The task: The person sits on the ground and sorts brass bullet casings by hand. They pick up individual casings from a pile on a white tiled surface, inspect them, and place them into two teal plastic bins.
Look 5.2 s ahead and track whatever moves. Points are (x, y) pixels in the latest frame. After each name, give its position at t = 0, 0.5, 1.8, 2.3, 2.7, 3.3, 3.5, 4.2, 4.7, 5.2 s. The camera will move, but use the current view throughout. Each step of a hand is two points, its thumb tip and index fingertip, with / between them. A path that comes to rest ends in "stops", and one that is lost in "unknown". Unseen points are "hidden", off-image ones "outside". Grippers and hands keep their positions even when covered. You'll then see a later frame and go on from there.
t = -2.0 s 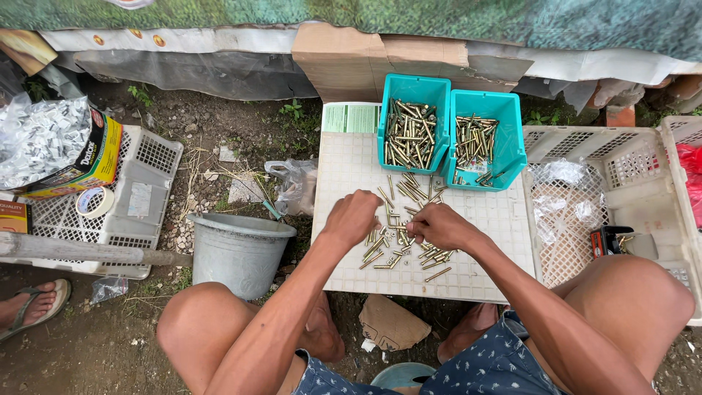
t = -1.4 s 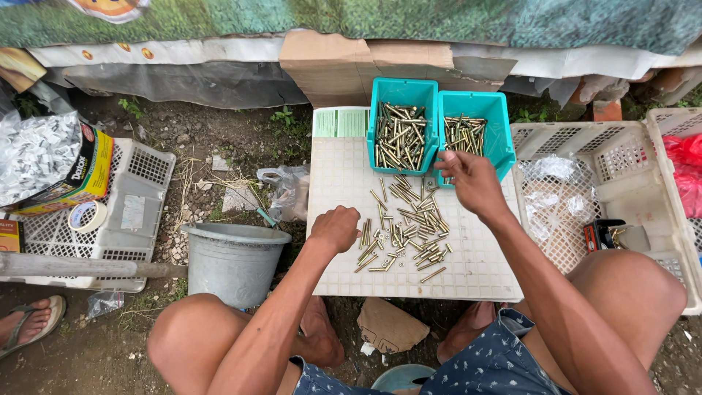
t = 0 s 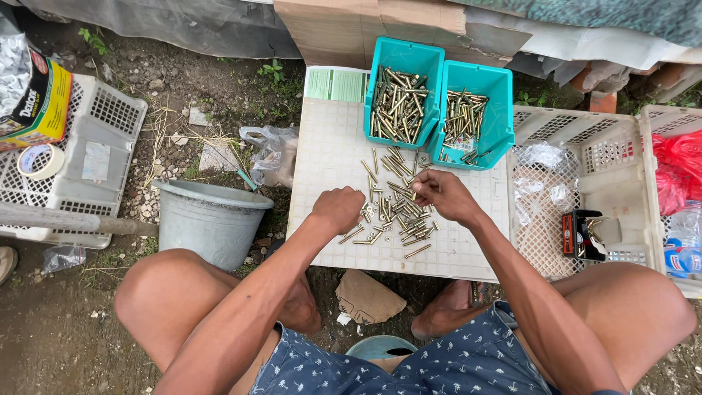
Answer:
short brass sleeve: (415, 194) (431, 177) (462, 180) (450, 185) (434, 185) (416, 173) (413, 175) (386, 182) hidden hidden
long brass bolt: hidden hidden hidden hidden hidden (397, 179) (399, 178) (380, 182) (360, 181) (361, 178)
left hand: (355, 216)/(352, 211) (374, 191)/(382, 192) (368, 182)/(372, 186) (377, 193)/(383, 200) (369, 197)/(371, 205) (380, 185)/(384, 185) (380, 185)/(386, 184) (395, 187)/(397, 182) (371, 186)/(373, 175) (376, 186)/(373, 180)
right hand: (415, 186)/(412, 186) (439, 172)/(429, 166) (468, 171)/(460, 165) (452, 178)/(447, 170) (441, 184)/(435, 176) (427, 174)/(426, 164) (427, 173)/(424, 164) (399, 178)/(402, 170) (379, 208)/(378, 200) (375, 215)/(373, 213)

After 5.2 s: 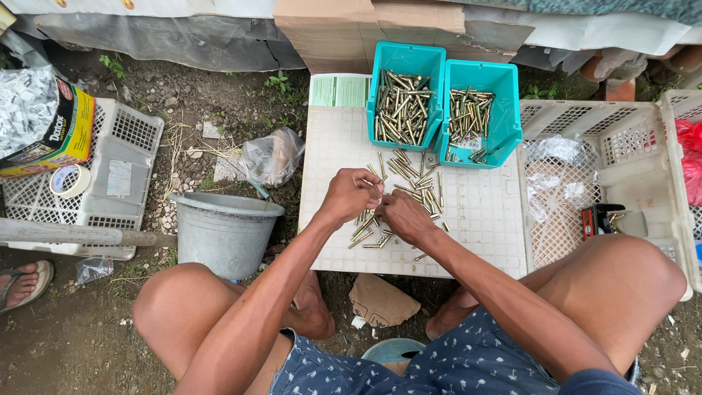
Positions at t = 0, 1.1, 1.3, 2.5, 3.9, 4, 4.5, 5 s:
long brass bolt: (367, 183) (372, 183) (375, 184) (359, 187) (379, 180) (384, 179) (391, 180) (394, 183)
left hand: (382, 190)/(380, 184) (375, 183)/(380, 180) (377, 182)/(381, 179) (368, 188)/(372, 181) (383, 189)/(388, 177) (386, 188)/(389, 177) (390, 187)/(393, 177) (391, 192)/(391, 184)
right hand: (385, 219)/(383, 217) (380, 224)/(378, 221) (386, 200)/(380, 193) (377, 209)/(377, 209) (392, 181)/(384, 174) (396, 176)/(390, 171) (399, 177)/(396, 167) (402, 180)/(396, 171)

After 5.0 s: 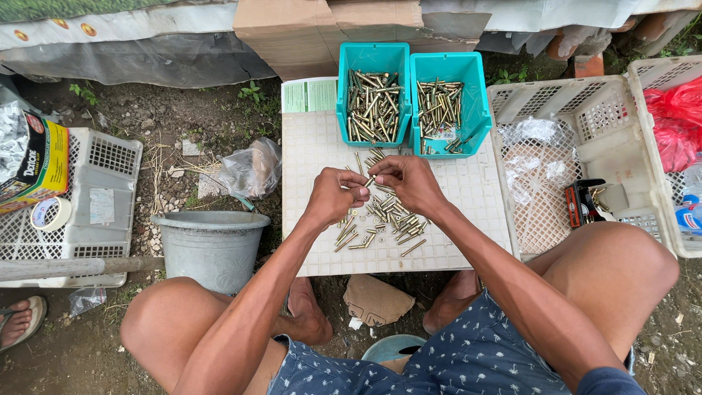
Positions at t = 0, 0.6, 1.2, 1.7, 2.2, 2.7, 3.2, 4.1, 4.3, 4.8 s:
left hand: (367, 192)/(368, 183) (361, 195)/(365, 186) (360, 197)/(364, 187) (358, 196)/(365, 188) (364, 196)/(371, 188) (364, 195)/(372, 187) (365, 198)/(372, 191) (359, 198)/(363, 204) stops
right hand: (376, 178)/(369, 170) (374, 180)/(371, 179) (375, 183)/(372, 181) (374, 182)/(373, 185) (376, 174)/(387, 193) (379, 183)/(380, 180) (379, 186)/(380, 189) (379, 187)/(387, 193) (380, 179)/(394, 206) (379, 184)/(393, 212)

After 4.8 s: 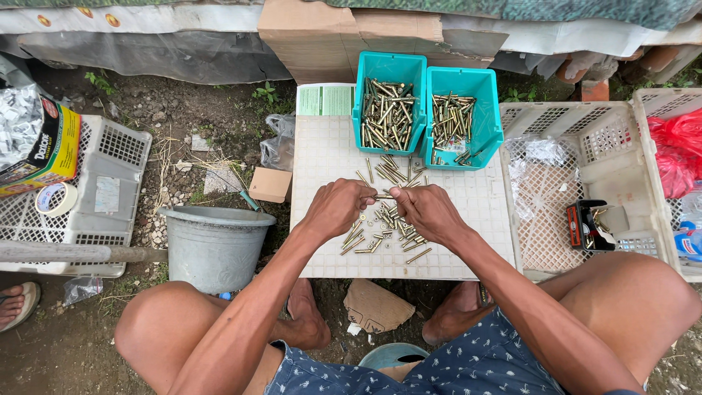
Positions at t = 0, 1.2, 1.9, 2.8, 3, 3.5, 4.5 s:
left hand: (368, 200)/(371, 210) (360, 196)/(369, 202) (364, 195)/(370, 202) (367, 197)/(373, 204) (365, 198)/(373, 204) (353, 204)/(355, 188) (346, 221)/(343, 216)
right hand: (392, 190)/(404, 218) (397, 185)/(405, 217) (401, 185)/(414, 211) (402, 186)/(419, 210) (403, 184)/(421, 211) (400, 204)/(404, 211) (430, 204)/(432, 205)

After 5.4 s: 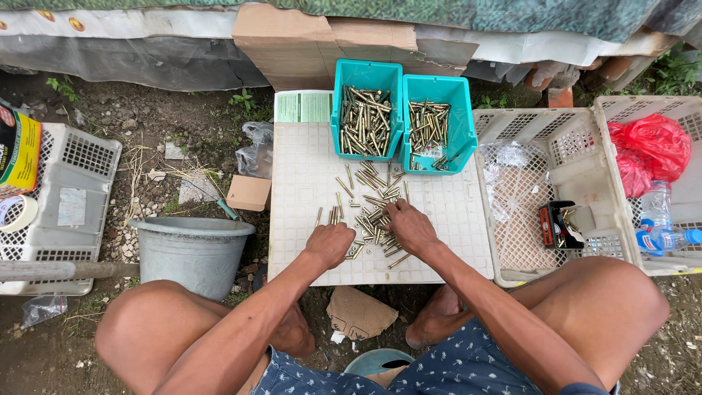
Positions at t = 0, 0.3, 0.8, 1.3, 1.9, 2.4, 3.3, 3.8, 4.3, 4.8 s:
short brass sleeve: hidden hidden (409, 204) (395, 214) (389, 200) (384, 203) hidden hidden hidden hidden
long brass bolt: hidden hidden hidden (375, 197) (384, 194) (377, 202) (358, 190) (354, 195) (364, 198) (377, 202)
left hand: (339, 249)/(342, 244) (341, 251)/(341, 247) (355, 220)/(348, 206) (373, 192)/(372, 181) (381, 186)/(388, 180) (387, 202)/(389, 197) (361, 189)/(362, 190) (353, 193)/(357, 196) (363, 199)/(367, 201) (370, 200)/(375, 203)
right hand: (386, 226)/(386, 214) (389, 226)/(388, 218) (412, 205)/(408, 202) (398, 221)/(394, 215) (392, 208)/(390, 203) (390, 208)/(394, 205) (420, 189)/(424, 190) (408, 216)/(398, 211) (394, 206)/(395, 203) (386, 205)/(384, 200)

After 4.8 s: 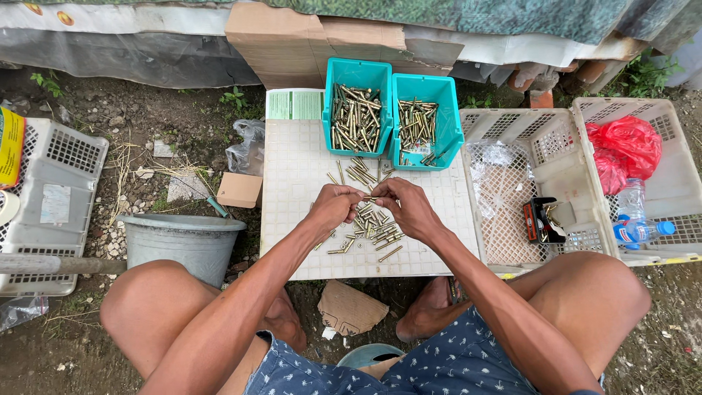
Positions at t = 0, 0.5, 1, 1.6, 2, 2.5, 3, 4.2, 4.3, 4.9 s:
long brass bolt: (367, 197) (363, 188) (347, 184) (345, 190) (342, 190) (351, 198) (357, 193) (350, 189) stops
left hand: (361, 195)/(365, 199) (367, 184)/(371, 194) (365, 179)/(362, 184) (352, 173)/(355, 178) (358, 182)/(359, 185) (359, 186)/(361, 187) (359, 185)/(365, 187) (369, 188)/(367, 187) (365, 189)/(363, 188) (361, 193)/(362, 191)
right hand: (376, 200)/(374, 195) (371, 189)/(377, 188) (370, 176)/(371, 176) (374, 236)/(373, 236) (375, 232)/(376, 231) (373, 233)/(372, 224) (371, 195)/(375, 191) (366, 192)/(370, 185) (364, 195)/(368, 189) (377, 225)/(376, 225)

